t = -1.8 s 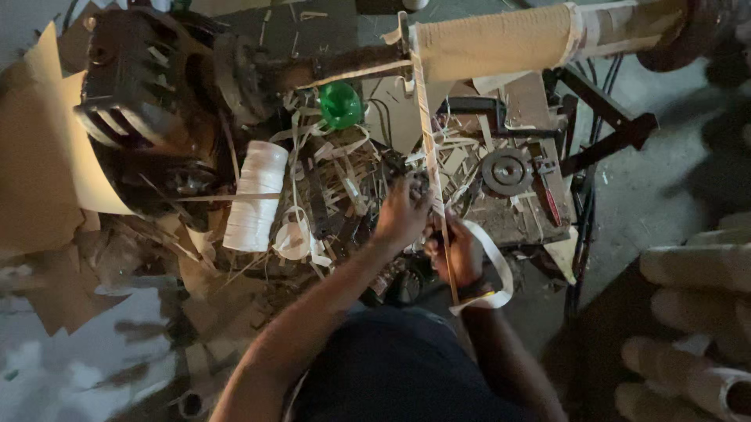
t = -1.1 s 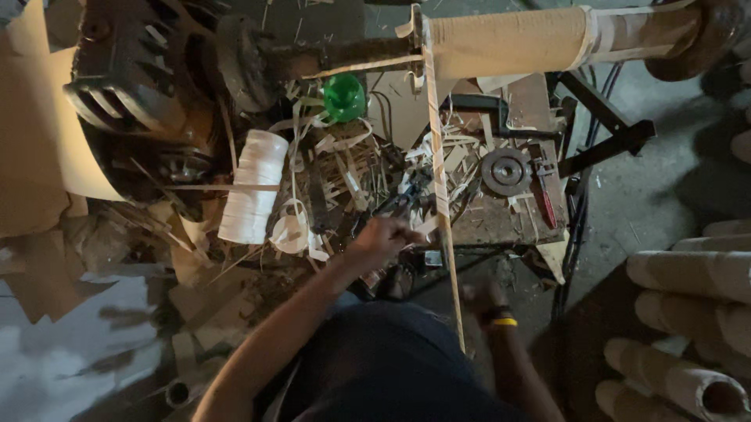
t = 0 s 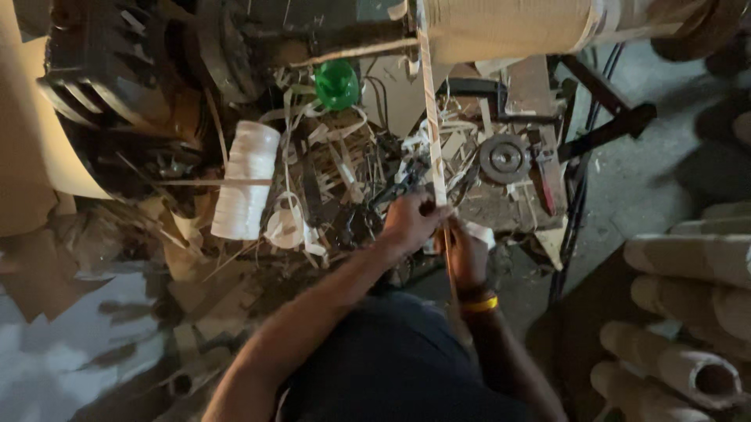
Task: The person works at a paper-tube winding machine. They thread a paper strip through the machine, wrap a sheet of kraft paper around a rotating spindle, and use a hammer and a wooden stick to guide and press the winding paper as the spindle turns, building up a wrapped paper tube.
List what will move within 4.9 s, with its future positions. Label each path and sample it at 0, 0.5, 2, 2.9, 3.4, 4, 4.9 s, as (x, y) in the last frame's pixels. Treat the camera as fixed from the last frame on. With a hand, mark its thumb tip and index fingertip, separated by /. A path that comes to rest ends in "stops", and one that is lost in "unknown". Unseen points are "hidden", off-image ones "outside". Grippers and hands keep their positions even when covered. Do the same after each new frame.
white cloth tape strip: (475, 232) (456, 237) (480, 287) (426, 274) (460, 304) (422, 278) (430, 284)
left hand: (447, 208)/(436, 210) (437, 220)/(440, 216) (441, 217)/(431, 230) (437, 251)/(440, 250) (467, 311)/(458, 316) (439, 261)/(442, 255) (448, 269)/(447, 266)
right hand: (448, 227)/(440, 222) (448, 224)/(431, 235) (447, 236)/(449, 229) (426, 282)/(417, 290) (458, 261)/(459, 255) (420, 289)/(414, 304) (436, 285)/(425, 307)

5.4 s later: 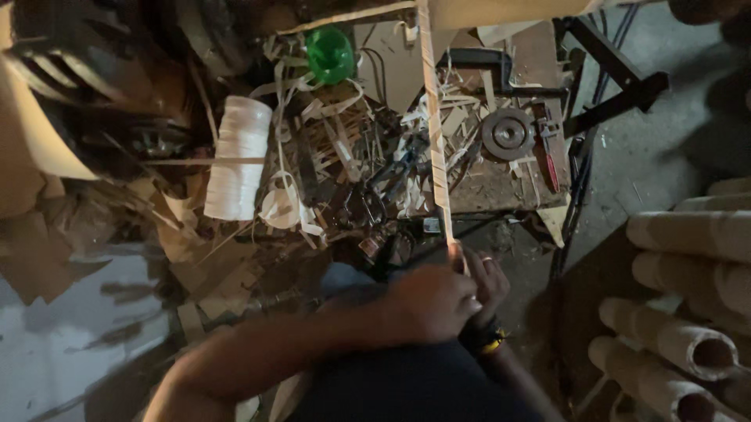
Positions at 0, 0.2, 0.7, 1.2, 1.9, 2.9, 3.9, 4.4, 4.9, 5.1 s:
white cloth tape strip: (467, 287) (469, 282) (438, 257) hidden hidden hidden hidden hidden hidden hidden
large black-handled scissors: (358, 199) (358, 199) (358, 199) (358, 199) (358, 199) (358, 199) (358, 199) (358, 199) (351, 185) (356, 231)
left hand: (478, 309)/(463, 309) (474, 315)/(451, 317) (441, 247)/(446, 246) (420, 245)/(422, 243) (400, 250)/(402, 248) (349, 230)/(355, 222) (391, 224)/(395, 223) (405, 239)/(412, 238) stops
right hand: (453, 252)/(460, 243) (458, 259)/(465, 248) (441, 269)/(434, 281) (400, 124)/(417, 98) (260, 66)/(270, 60) (346, 245)/(348, 236) (386, 209)/(386, 210) (291, 204)/(304, 191) (284, 188)/(303, 200) (293, 296)/(309, 287)

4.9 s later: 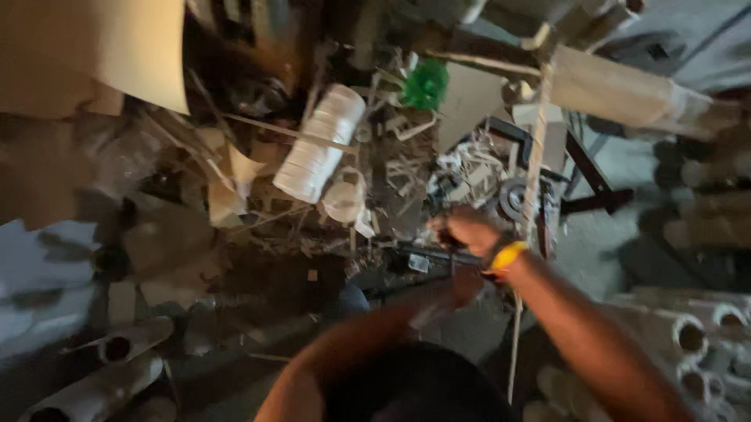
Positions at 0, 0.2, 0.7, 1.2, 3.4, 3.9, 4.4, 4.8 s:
large black-handled scissors: (440, 225) (512, 280) (568, 398) (531, 348) (386, 168) stops
kraft paper sheet: (129, 49) (129, 49) (129, 49) (129, 49) (129, 49) outside outside outside
left hand: (508, 291)/(505, 289) (507, 289)/(501, 286) (505, 282)/(502, 279) (501, 277)/(497, 273) (328, 130)/(322, 126) (199, 60)/(179, 42) outside outside
right hand: (424, 216)/(432, 231) (606, 335)/(541, 324) outside (551, 372)/(534, 400) unknown

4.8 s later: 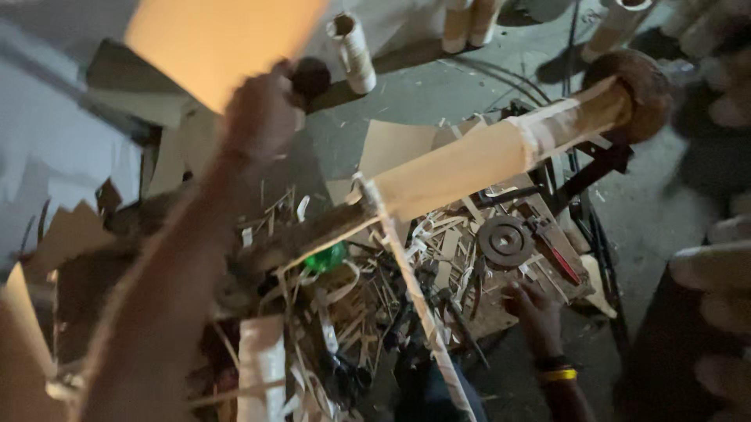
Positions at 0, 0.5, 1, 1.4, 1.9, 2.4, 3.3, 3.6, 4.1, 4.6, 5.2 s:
kraft paper sheet: (223, 35) (374, 136) (404, 188) (467, 185) (481, 185) (469, 193) (455, 134) (466, 137) (477, 129) (481, 126) (470, 134)
left hand: (285, 101)/(286, 82) (427, 168)/(427, 172) (430, 134)/(428, 138) (447, 207)/(453, 167) (449, 189)/(447, 153) (392, 138)/(388, 147) (400, 158)/(399, 165) (398, 159)/(400, 155) (397, 158)/(398, 156) (403, 167)/(389, 158) (400, 174)/(378, 154)
right hand: (517, 286)/(508, 284) (461, 197)/(454, 188) (458, 204)/(445, 202) (473, 176)/(447, 185) (457, 189)/(448, 184) (460, 188)/(452, 175) (461, 167)/(456, 158) (472, 167)/(473, 159) (467, 165)/(463, 157) (468, 166)/(466, 156) (483, 167)/(485, 158)

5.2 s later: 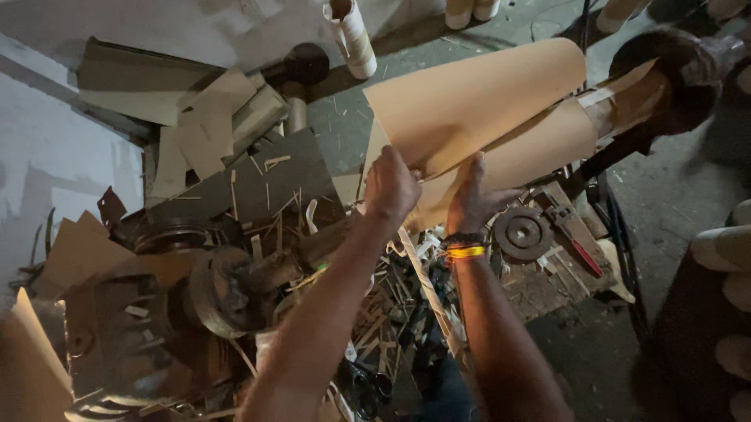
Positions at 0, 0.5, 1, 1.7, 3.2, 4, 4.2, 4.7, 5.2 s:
kraft paper sheet: (481, 117) (494, 129) (464, 29) (361, 166) outside outside outside outside outside
left hand: (413, 174)/(389, 153) (419, 174)/(420, 171) (334, 69)/(335, 31) outside (76, 330)/(44, 303) outside outside outside outside
right hand: (506, 165)/(507, 153) (494, 167)/(488, 156) (546, 182)/(646, 138) outside (157, 340)/(193, 295) (382, 410)/(386, 375) (596, 318)/(590, 269) unknown

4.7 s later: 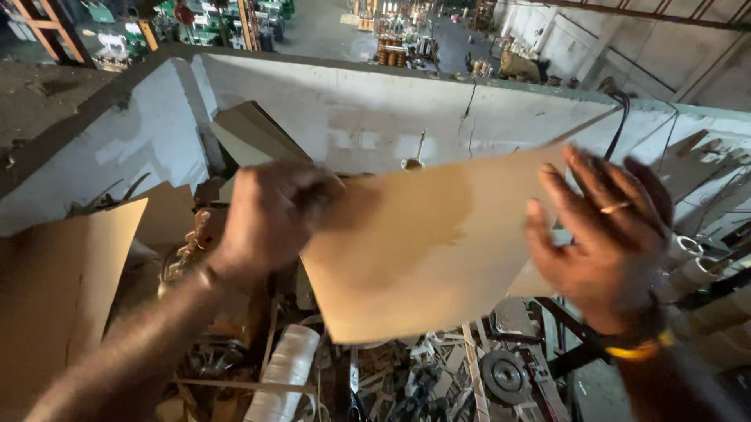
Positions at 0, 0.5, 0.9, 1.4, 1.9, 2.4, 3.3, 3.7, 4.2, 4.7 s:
kraft paper sheet: (422, 246) (418, 311) (409, 307) (306, 282) (395, 258) (472, 287) (512, 262) (555, 227) (643, 249) (638, 348)
kraft paper half-sheet: hidden hidden hidden hidden hidden hidden (282, 313) (201, 241) hidden hidden
left hand: (323, 195)/(334, 186) (381, 265)/(380, 252) (357, 258)/(364, 251) (170, 259)/(180, 254) (329, 374)/(321, 319) (417, 198)/(420, 185) (257, 211)/(260, 207) (175, 187)/(170, 188) (187, 241)/(177, 227) unknown
right hand: (542, 204)/(553, 169) (425, 250)/(423, 231) (487, 261)/(485, 238) (493, 231)/(479, 204) (423, 183)/(436, 169) (470, 193)/(469, 168) (531, 223)/(533, 222) (543, 194)/(535, 186) outside (713, 403)/(671, 376)

